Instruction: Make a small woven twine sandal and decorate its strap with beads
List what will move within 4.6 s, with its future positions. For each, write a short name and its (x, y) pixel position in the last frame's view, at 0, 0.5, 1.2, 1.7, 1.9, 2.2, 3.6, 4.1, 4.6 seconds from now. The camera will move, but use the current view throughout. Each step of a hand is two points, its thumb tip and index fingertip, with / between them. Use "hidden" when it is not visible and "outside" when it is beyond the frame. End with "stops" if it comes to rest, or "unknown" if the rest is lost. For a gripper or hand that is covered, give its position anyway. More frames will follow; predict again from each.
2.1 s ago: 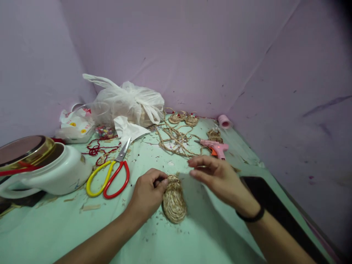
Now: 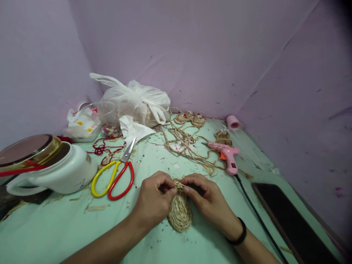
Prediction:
left hand: (174, 188)/(175, 191) (173, 190)/(170, 177) (175, 191)/(178, 186) stops

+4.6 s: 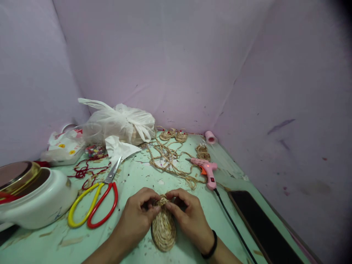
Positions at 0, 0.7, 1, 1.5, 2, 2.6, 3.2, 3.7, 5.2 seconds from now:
woven twine sandal: (163, 226) (163, 227) (163, 226) (163, 226) (163, 226) (163, 222) (164, 212) (167, 234) (161, 241)
left hand: (160, 206)/(162, 204) (160, 206)/(163, 205) (160, 206)/(163, 205) (160, 207)/(162, 206) (159, 207)/(163, 205) (151, 195)/(151, 192) (158, 216)/(153, 224) (151, 231)/(160, 216) (150, 254)/(158, 248)
right hand: (167, 203)/(165, 200) (167, 204)/(165, 200) (167, 204)/(165, 200) (167, 205)/(166, 198) (167, 203)/(165, 197) (187, 189)/(183, 192) (173, 215)/(175, 210) (173, 215)/(168, 209) (168, 259)/(164, 253)

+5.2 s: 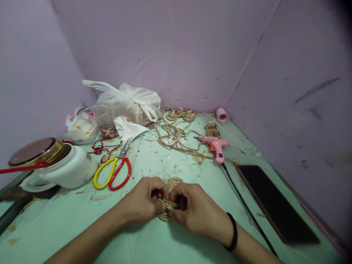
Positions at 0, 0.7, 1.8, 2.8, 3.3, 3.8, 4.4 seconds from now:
woven twine sandal: (169, 200) (170, 200) (169, 199) (170, 176) (195, 153) (200, 151) (188, 160)
red and yellow handled scissors: (117, 165) (117, 165) (117, 165) (117, 165) (121, 158) (118, 163) (162, 184)
left hand: (160, 208)/(166, 205) (163, 206)/(167, 206) (155, 201)/(157, 195) (162, 178)/(163, 182) (116, 174)/(120, 166) (115, 167)/(114, 156) (153, 196)/(164, 174)
right hand: (175, 213)/(172, 209) (174, 215)/(174, 207) (183, 189)/(172, 180) (177, 183)/(182, 184) (196, 168)/(195, 161) (199, 168)/(196, 161) (190, 175)/(185, 170)

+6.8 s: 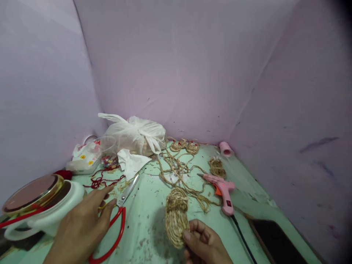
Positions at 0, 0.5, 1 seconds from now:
woven twine sandal: (177, 217) (167, 232) (162, 235)
red and yellow handled scissors: (117, 208) (112, 214) (112, 214)
left hand: (115, 200)/(115, 191) (155, 236)/(138, 256) (167, 241)/(163, 233)
right hand: (183, 231)/(188, 234) (175, 246)/(182, 245) (172, 249)/(176, 240)

